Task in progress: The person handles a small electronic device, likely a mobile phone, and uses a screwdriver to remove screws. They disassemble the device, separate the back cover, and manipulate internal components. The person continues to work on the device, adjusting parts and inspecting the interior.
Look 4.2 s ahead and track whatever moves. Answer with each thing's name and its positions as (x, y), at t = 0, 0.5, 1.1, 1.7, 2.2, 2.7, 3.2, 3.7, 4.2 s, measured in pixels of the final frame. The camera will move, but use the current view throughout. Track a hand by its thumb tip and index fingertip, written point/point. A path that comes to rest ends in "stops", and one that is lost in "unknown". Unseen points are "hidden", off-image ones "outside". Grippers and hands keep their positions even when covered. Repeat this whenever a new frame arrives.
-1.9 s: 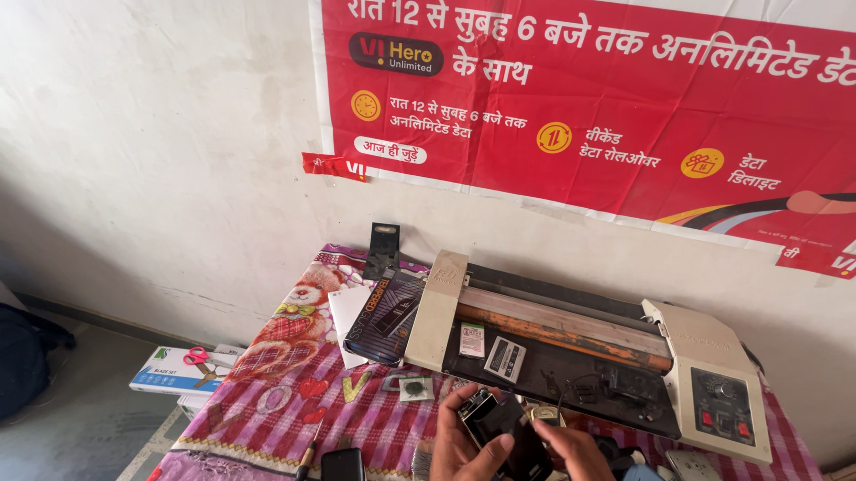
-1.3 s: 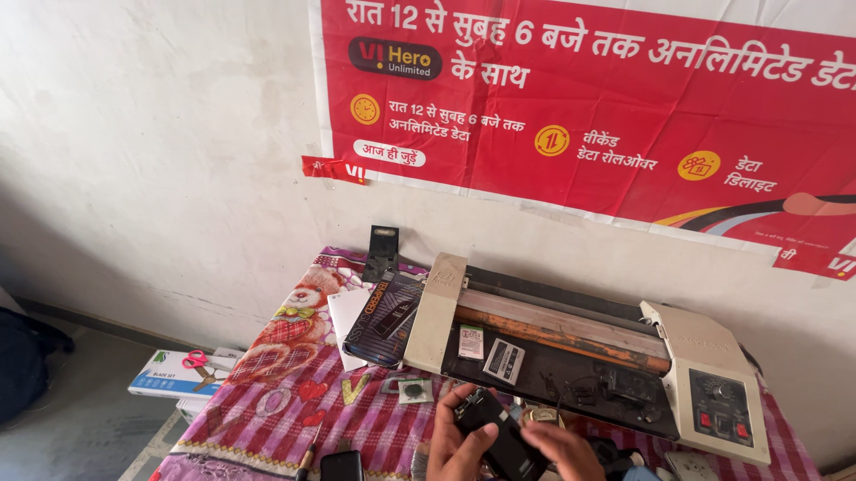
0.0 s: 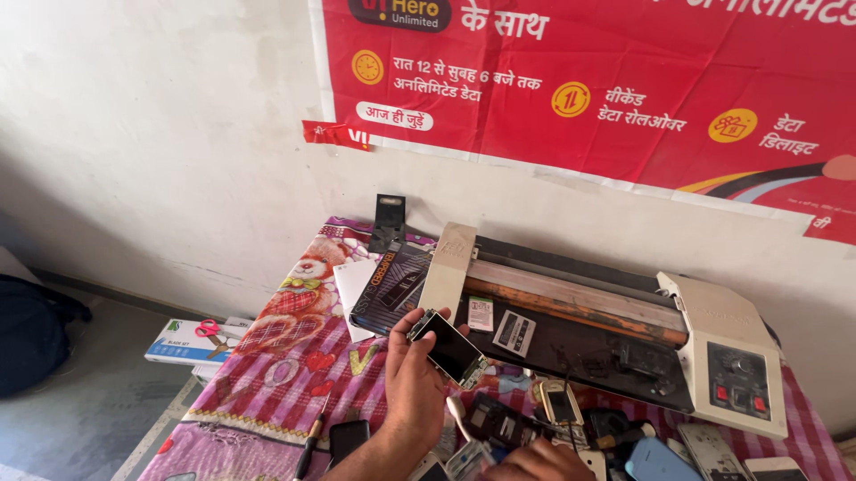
phone body with screen and circuit board: (448, 350) (459, 358) (494, 397) (491, 396) (497, 406) (492, 407) (490, 405) (513, 413) (515, 427)
silver phone front frame: (471, 462) (571, 405) (552, 403) (538, 416) (541, 415) (535, 415) (529, 418) (570, 455) (567, 436)
left hand: (427, 334)/(422, 311) (436, 341)/(434, 320) (454, 354)/(479, 348) (458, 358)/(485, 356) (468, 371)/(493, 361) (476, 374)/(482, 361) (462, 378)/(483, 368) (531, 420)/(514, 377) (539, 450)/(529, 394)
right hand: outside/(494, 474) (584, 427)/(589, 379) (567, 419)/(561, 379) (529, 443)/(568, 376) (531, 437)/(566, 389) (525, 441)/(551, 400) (536, 439)/(549, 398) (575, 455)/(580, 365) (552, 435)/(581, 369)

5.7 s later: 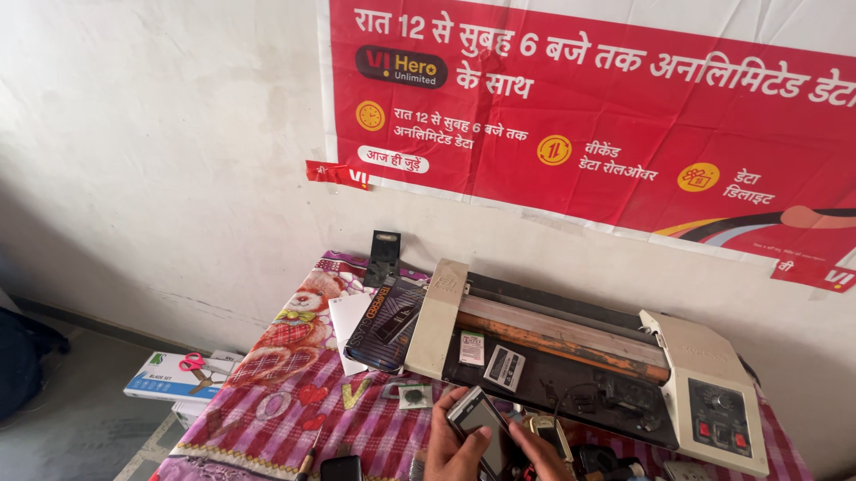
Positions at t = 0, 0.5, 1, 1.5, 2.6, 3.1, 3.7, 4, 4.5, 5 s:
phone body with screen and circuit board: (481, 430) (485, 432) (515, 447) (535, 473) (516, 450) (533, 439) (534, 441) (531, 442) (529, 443) (526, 434)
silver phone front frame: (483, 430) (486, 432) (513, 440) (536, 472) hidden (533, 430) (536, 431) (532, 432) (531, 432) hidden
left hand: (483, 429)/(464, 391) (484, 425)/(469, 393) (516, 454)/(513, 424) (539, 479)/(546, 456) (504, 433)/(509, 400) (512, 441)/(519, 415) (514, 447)/(517, 419) (510, 445)/(511, 421) (510, 444)/(508, 419) (508, 440)/(506, 402)
right hand: (513, 468)/(514, 421) (516, 464)/(513, 422) (530, 472)/(528, 441) (539, 476)/(519, 441) outside/(537, 454) (559, 448)/(556, 430) (556, 452)/(556, 432) (556, 455)/(554, 432) (554, 454)/(553, 428) (553, 443)/(547, 423)

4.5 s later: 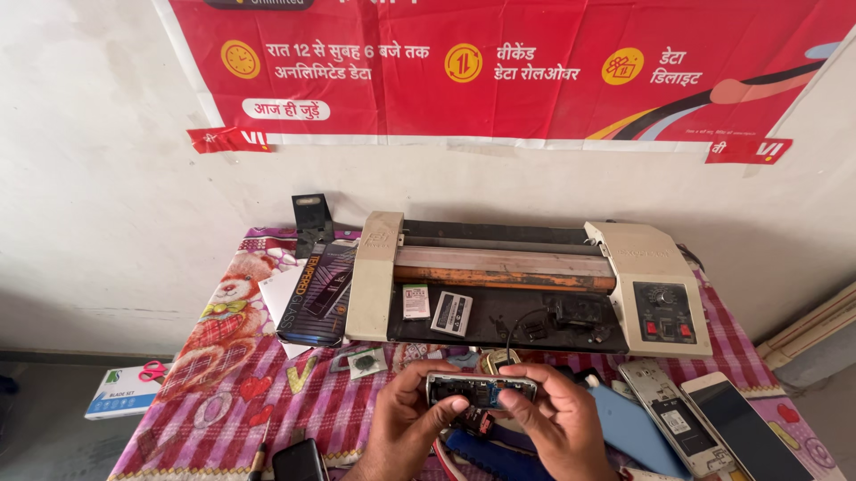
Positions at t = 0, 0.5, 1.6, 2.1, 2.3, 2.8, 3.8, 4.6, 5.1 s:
phone body with screen and circuit board: (480, 391) (479, 381) (393, 370) (436, 401) (437, 398) (439, 402) (444, 409) (458, 393) (462, 400)
black phone back cover: (479, 422) (479, 422) (482, 374) (449, 406) (457, 414) (451, 410) (452, 417) (467, 404) (466, 406)
silver phone front frame: (481, 379) hidden hidden hidden hidden hidden hidden (448, 382) hidden
left hand: (460, 399)/(456, 373) (458, 395)/(452, 356) (353, 348)/(384, 326) (445, 391)/(435, 362) (446, 395)/(429, 360) (453, 392)/(432, 360) (453, 398)/(437, 367) (460, 401)/(457, 370) (447, 388)/(449, 362)
right hand: (506, 396)/(504, 369) (507, 384)/(501, 363) (514, 378)/(508, 360) (489, 405)/(482, 385) (475, 418)/(477, 379) (469, 442)/(475, 379) (464, 444)/(470, 388) (479, 415)/(481, 381) (483, 415)/(482, 389)

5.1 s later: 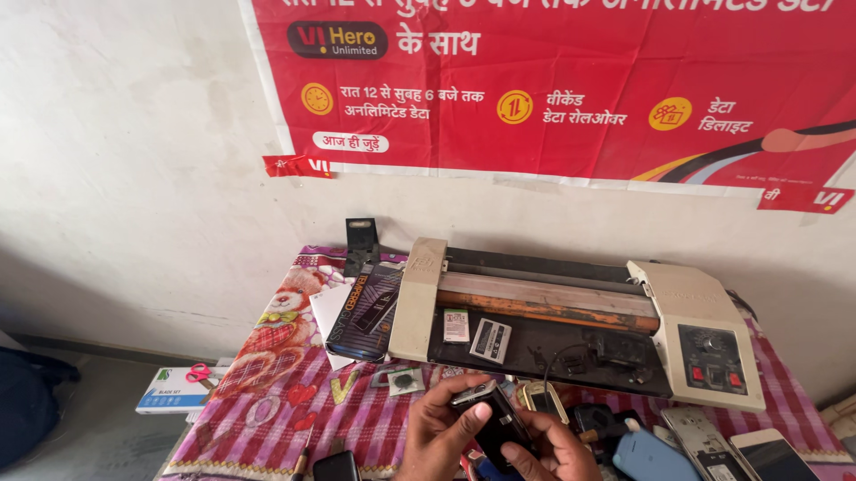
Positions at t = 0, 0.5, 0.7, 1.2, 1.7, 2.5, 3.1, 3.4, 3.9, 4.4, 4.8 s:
phone body with screen and circuit board: (495, 422) (497, 419) (495, 405) (502, 409) (503, 416) (502, 422) (512, 431) (503, 422) (497, 406) (506, 415) (508, 414)
black phone back cover: (499, 429) (497, 423) (495, 408) (501, 414) (503, 420) (502, 426) hidden hidden hidden (509, 419) (508, 418)
silver phone front frame: hidden hidden hidden (502, 403) (503, 409) (503, 414) (512, 431) (503, 422) (497, 406) (506, 412) (509, 410)
left hand: (482, 407)/(485, 382) (493, 421)/(487, 385) (479, 397)/(471, 371) (490, 416)/(479, 390) (494, 425)/(484, 401) (491, 429)/(486, 406) (481, 430)/(486, 414) (479, 420)/(485, 406) (488, 415)/(498, 381) (497, 433)/(490, 406) (489, 423)/(485, 398)
right hand: (515, 441)/(514, 416) (509, 450)/(516, 409) (523, 429)/(519, 399) (535, 421)/(528, 410) (542, 418)/(525, 409) (514, 448)/(521, 414) (523, 454)/(535, 438) (521, 460)/(533, 456) (518, 453)/(519, 434) (524, 435)/(527, 405) (516, 436)/(524, 413)

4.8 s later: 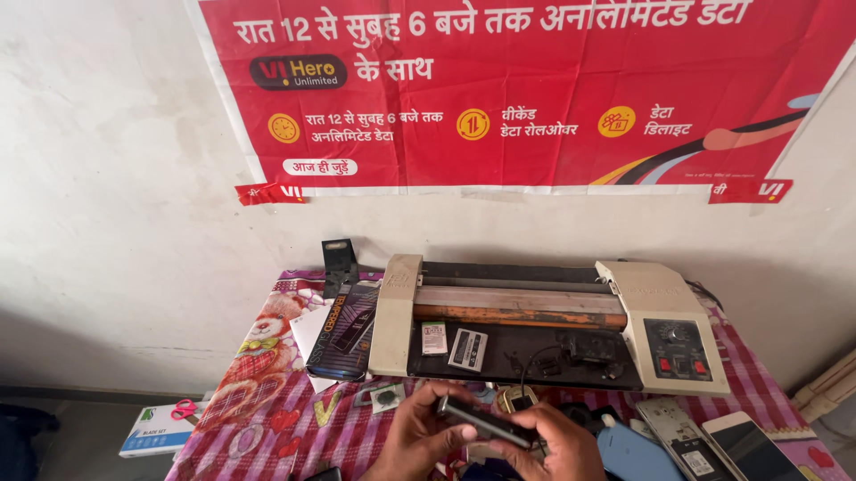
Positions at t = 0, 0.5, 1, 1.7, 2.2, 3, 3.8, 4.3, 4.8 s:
phone body with screen and circuit board: (487, 421) (472, 425) (470, 419) (400, 388) (391, 389) (378, 384) (359, 367) (391, 380) (412, 377)
silver phone front frame: (487, 417) (472, 425) (470, 419) (400, 388) (391, 389) (378, 384) (359, 367) (391, 380) (412, 377)
dark blue-handled tool: (498, 471) (498, 471) (498, 471) (494, 479) outside (513, 470) (532, 474) hidden hidden
thin gray metal screwdriver: hidden hidden hidden hidden hidden hidden outside (460, 386) (481, 366)
left hand: (467, 431)/(462, 407) (466, 421)/(456, 408) (477, 434)/(473, 395) (396, 389)/(406, 363) (393, 387)/(398, 360) (379, 385)/(383, 352) (358, 367)/(360, 336) (411, 369)/(407, 349) (439, 383)/(428, 358)
right hand: (496, 441)/(504, 419) (494, 445)/(497, 420) (503, 432)/(490, 436) outside/(485, 451) (500, 457)/(496, 424) outside/(492, 455) outside (505, 366)/(507, 352) (522, 350)/(524, 345)

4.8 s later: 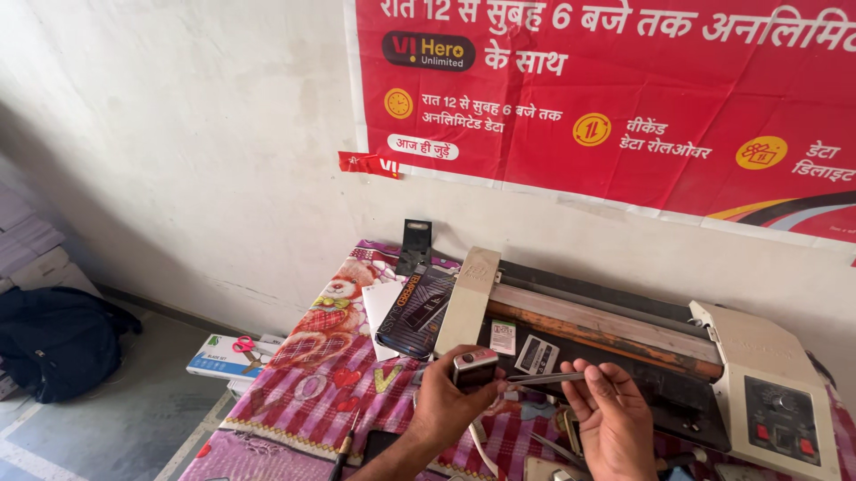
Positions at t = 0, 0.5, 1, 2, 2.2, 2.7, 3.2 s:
phone body with screen and circuit board: (475, 370) (479, 373) (501, 409) (514, 449) (515, 450) (517, 437) (525, 441)
silver phone front frame: (475, 370) (479, 373) (501, 409) (514, 449) (515, 450) (517, 437) (525, 441)
thin gray metal screwdriver: (546, 378) (543, 381) (542, 411) (547, 455) (547, 457) (541, 456) hidden
left hand: (502, 383)/(495, 355) (501, 386)/(495, 363) (506, 424)/(512, 391) (512, 463)/(530, 430) (511, 464)/(530, 431) (513, 462)/(515, 401) (526, 458)/(521, 400)
right hand: (593, 373)/(596, 369) (588, 376)/(586, 371) (544, 427)/(546, 404) (555, 468)/(556, 455) (552, 471)/(553, 455) (551, 472)/(549, 455) outside/(550, 460)

